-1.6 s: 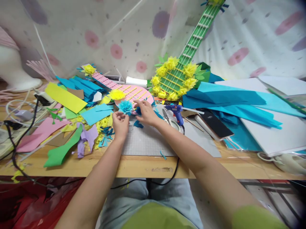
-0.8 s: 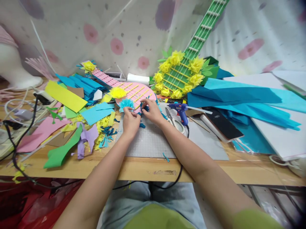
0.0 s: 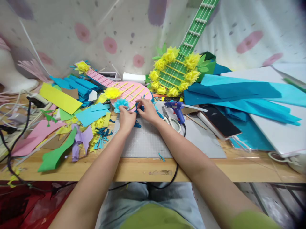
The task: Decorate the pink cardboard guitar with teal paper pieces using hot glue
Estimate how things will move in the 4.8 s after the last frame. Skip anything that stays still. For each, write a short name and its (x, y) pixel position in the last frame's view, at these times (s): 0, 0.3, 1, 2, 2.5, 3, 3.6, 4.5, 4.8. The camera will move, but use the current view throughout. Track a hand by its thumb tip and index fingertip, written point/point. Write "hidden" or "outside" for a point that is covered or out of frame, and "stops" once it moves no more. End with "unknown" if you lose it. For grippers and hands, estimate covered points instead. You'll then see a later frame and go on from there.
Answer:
left hand: (134, 114)/(128, 107) (135, 113)/(128, 106) (137, 116)/(130, 107) (136, 116)/(129, 108) (136, 116)/(130, 107) (122, 108)/(117, 102) (132, 118)/(131, 116) (135, 112)/(133, 110) (136, 111)/(133, 110)
right hand: (140, 109)/(134, 103) (140, 110)/(134, 103) (140, 109)/(134, 103) (140, 109)/(134, 102) (139, 109)/(135, 102) (148, 103)/(145, 98) (159, 119)/(157, 119) stops

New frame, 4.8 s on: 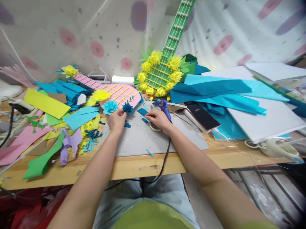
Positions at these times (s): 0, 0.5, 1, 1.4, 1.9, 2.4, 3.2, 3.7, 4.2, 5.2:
blue hot glue gun: (163, 105) (163, 105) (163, 105) (163, 105) (163, 106) (163, 106) (148, 115) (147, 117) (146, 116) (165, 105)
small teal paper leaf: hidden hidden hidden (124, 122) (124, 122) (124, 120) (128, 120) (129, 120) stops
left hand: (125, 112)/(123, 111) (125, 112)/(124, 111) (120, 112)/(119, 109) (110, 114)/(113, 113) (123, 123)/(120, 124) (123, 120)/(120, 120) (128, 120)/(121, 118) (129, 120)/(121, 118) (130, 121)/(122, 119) (132, 121)/(130, 119)
right hand: (146, 117)/(144, 118) (146, 117)/(144, 118) (147, 117)/(145, 118) (156, 121)/(156, 123) (164, 116)/(171, 114) (159, 112)/(162, 111) (145, 121)/(146, 120) (143, 122)/(142, 118) (144, 122)/(142, 118) (161, 108)/(165, 108)

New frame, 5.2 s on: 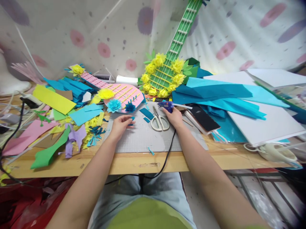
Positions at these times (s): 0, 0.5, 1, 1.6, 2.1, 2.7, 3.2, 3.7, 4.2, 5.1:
small teal paper leaf: (133, 118) (133, 116) (133, 113) (135, 115) (134, 115) (123, 109) (129, 111) hidden hidden hidden
left hand: (135, 119)/(132, 117) (134, 115)/(130, 114) (133, 113)/(129, 109) (137, 116)/(129, 111) (136, 113)/(126, 111) (123, 112)/(123, 104) (129, 116)/(131, 108) (136, 109)/(137, 100) (134, 108)/(136, 105) (133, 109)/(134, 109)
right hand: (163, 109)/(167, 109) (157, 117)/(165, 118) (133, 113)/(136, 112) (137, 118)/(138, 115) (133, 114)/(137, 114) (147, 108)/(149, 107) (148, 110)/(149, 108) (147, 110)/(149, 108) (146, 109)/(145, 107) (138, 102)/(136, 102)

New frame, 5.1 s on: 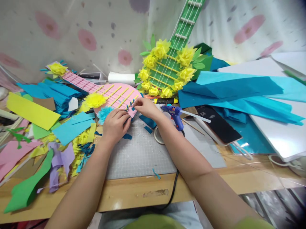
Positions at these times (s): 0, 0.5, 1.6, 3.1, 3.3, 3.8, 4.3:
right hand: (136, 108)/(133, 107) (133, 112)/(130, 112) (129, 107)/(129, 110) (130, 111)/(130, 110) (129, 112)/(130, 110) (131, 113)/(130, 111) (134, 112)/(132, 109)

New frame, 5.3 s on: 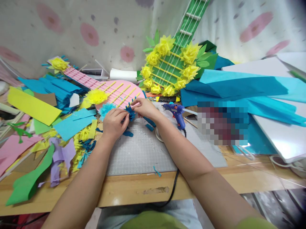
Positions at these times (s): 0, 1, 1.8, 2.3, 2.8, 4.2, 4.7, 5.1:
blue hot glue gun: (177, 111) (177, 111) (177, 111) (177, 111) (175, 111) (172, 112) stops
left hand: (128, 115)/(130, 116) (102, 115)/(98, 121) (99, 121)/(95, 120) (98, 120)/(96, 119) (115, 121)/(113, 128) (128, 136)/(128, 132) (127, 131)/(127, 131) (129, 132)/(127, 132)
right hand: (133, 110)/(131, 107) (237, 134)/(235, 124) (238, 138)/(231, 123) (238, 144)/(233, 131) (171, 123)/(178, 114) (165, 114)/(165, 117) (165, 115)/(165, 115) (163, 116)/(164, 114)

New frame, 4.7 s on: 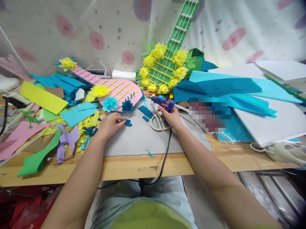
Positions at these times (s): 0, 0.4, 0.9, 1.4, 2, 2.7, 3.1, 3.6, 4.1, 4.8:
blue hot glue gun: (164, 103) (163, 104) (162, 104) (161, 104) (157, 105) (162, 103) (159, 105) (149, 115) stops
left hand: (125, 121)/(126, 121) (127, 122)/(126, 122) (127, 122)/(126, 116) (127, 119)/(127, 119) (127, 118)/(127, 118) (129, 119)/(123, 114) (126, 115)/(123, 112) (128, 115)/(124, 113) (129, 115)/(125, 113) (131, 116)/(126, 114)
right hand: (158, 106)/(159, 108) (157, 106)/(158, 107) (157, 107)/(157, 109) (156, 107)/(157, 109) (153, 106)/(151, 110) (155, 105)/(154, 109) (153, 108)/(152, 111) (144, 120)/(145, 119) stops

